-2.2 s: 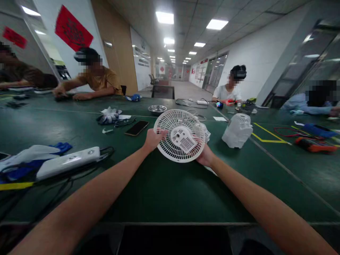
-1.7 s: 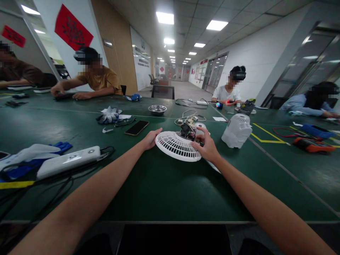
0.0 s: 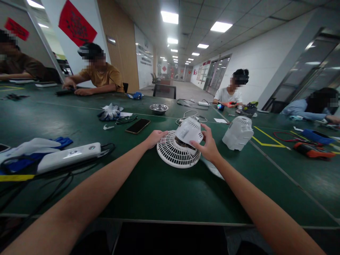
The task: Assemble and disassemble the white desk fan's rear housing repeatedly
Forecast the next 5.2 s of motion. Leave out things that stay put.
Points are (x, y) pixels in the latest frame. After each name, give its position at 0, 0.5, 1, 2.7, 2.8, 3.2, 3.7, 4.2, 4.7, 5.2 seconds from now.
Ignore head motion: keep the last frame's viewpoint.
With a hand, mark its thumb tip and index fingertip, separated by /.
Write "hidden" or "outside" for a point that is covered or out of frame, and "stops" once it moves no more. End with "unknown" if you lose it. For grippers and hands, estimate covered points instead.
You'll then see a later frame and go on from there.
small white vented motor cover: (189, 132) (189, 135) (186, 137) (184, 137) (184, 137) (186, 139) stops
left hand: (170, 132)/(167, 136) (170, 133)/(169, 129) unknown
right hand: (191, 142)/(199, 124) (191, 144)/(196, 125) (189, 148)/(193, 126) (188, 148)/(190, 125) (188, 148)/(191, 125) (187, 148)/(191, 127) (192, 152)/(190, 128) (192, 152)/(189, 129) stops

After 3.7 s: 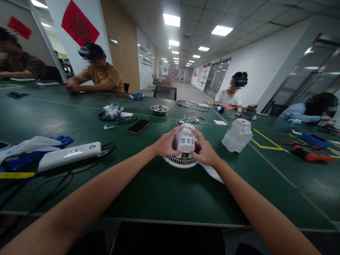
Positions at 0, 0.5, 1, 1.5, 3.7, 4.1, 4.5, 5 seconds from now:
white fan grille with motor: (181, 152) (181, 151) (181, 151) (181, 151) (182, 138) stops
small white vented motor cover: (185, 140) (185, 140) (185, 140) (184, 141) (215, 134) (214, 138) stops
large white plastic housing: (237, 135) (237, 135) (237, 135) (237, 135) (237, 135) (237, 135) (239, 132) (228, 122)
left hand: (182, 153)/(184, 125) (182, 152)/(184, 126) (181, 152)/(183, 126) (178, 157)/(183, 127) (172, 133)/(170, 134) stops
right hand: (192, 153)/(191, 129) (192, 153)/(189, 131) (191, 153)/(189, 132) (191, 153)/(188, 133) (212, 139)/(222, 129) (224, 133)/(233, 125) (229, 138)/(246, 136) (222, 128)/(238, 126)

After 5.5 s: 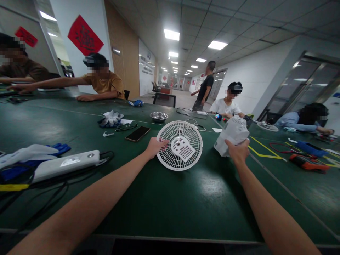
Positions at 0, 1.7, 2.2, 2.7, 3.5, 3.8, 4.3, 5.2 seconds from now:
white fan grille with motor: (180, 145) (178, 146) (179, 145) (179, 145) (178, 145) (188, 148) stops
small white vented motor cover: hidden hidden (243, 131) (208, 140) (206, 143) (208, 147) stops
large white plastic housing: (232, 135) hidden (235, 143) stops
black smartphone: (138, 134) (138, 134) (138, 134) (138, 134) (138, 134) (147, 137) (147, 131) (148, 130)
left hand: (169, 140)/(168, 141) (168, 141)/(167, 141) (168, 141)/(167, 141) (169, 140)/(167, 141) (143, 137)/(131, 128) (150, 141)/(140, 136) (153, 131)/(145, 130) (151, 136)/(150, 128)

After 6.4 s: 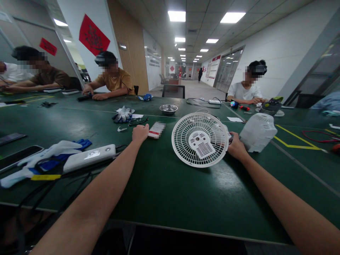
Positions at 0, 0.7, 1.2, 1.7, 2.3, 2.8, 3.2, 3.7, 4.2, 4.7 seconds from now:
black smartphone: (157, 127) (156, 130) (156, 130) (156, 130) (153, 131) (153, 130) (152, 130) (146, 132) stops
right hand: (219, 142)/(229, 133) (219, 142)/(229, 133) (219, 142)/(229, 133) (219, 142)/(229, 133) (219, 142)/(229, 133) (219, 142)/(229, 133) (219, 142)/(229, 133) (219, 141)/(230, 133) (214, 137)/(205, 141) (214, 135)/(212, 134)

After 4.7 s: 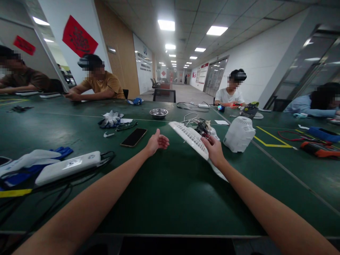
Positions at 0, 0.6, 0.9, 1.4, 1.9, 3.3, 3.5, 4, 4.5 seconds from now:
white fan grille with motor: (191, 139) (182, 150) (182, 150) (182, 151) (180, 156) (177, 160) (176, 160) (180, 156) (181, 157)
small white vented motor cover: (211, 133) (211, 133) (210, 134) (186, 139) (186, 142) (185, 146) (184, 145) (181, 144) (182, 146)
left hand: (162, 128)/(169, 141) (170, 138)/(172, 139) (171, 138)/(172, 140) (171, 138)/(168, 135) (177, 145)/(178, 137) (180, 152)/(180, 140) (180, 153)/(180, 140) (177, 154)/(179, 126) (179, 157)/(182, 129)
right hand: (200, 138)/(200, 137) (208, 141)/(215, 129) (214, 134)/(215, 132) (191, 146)/(198, 128) (191, 151)/(194, 129) (190, 155)/(191, 130) (189, 155)/(192, 129) (186, 156)/(190, 131) (189, 158)/(188, 132)

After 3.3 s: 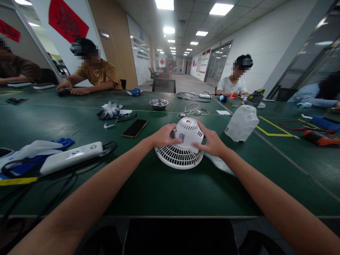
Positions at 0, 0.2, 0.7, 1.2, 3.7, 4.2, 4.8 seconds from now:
white fan grille with motor: (179, 149) (179, 149) (182, 145) (183, 146) (187, 132) stops
small white vented motor cover: (189, 133) (188, 133) (185, 131) (186, 134) (207, 130) (220, 127) (220, 127)
large white plastic housing: (242, 123) (242, 123) (242, 123) (242, 123) (242, 123) (242, 123) (251, 113)
left hand: (183, 142)/(182, 129) (182, 142)/(182, 130) (180, 143)/(181, 115) (182, 146)/(184, 118) (175, 126)/(173, 128) (173, 127)/(171, 128) (172, 127)/(171, 128)
right hand: (193, 144)/(194, 119) (192, 144)/(194, 118) (189, 145)/(193, 120) (192, 147)/(191, 121) (204, 127)/(206, 121) (223, 125)/(232, 114) (237, 122)/(257, 120)

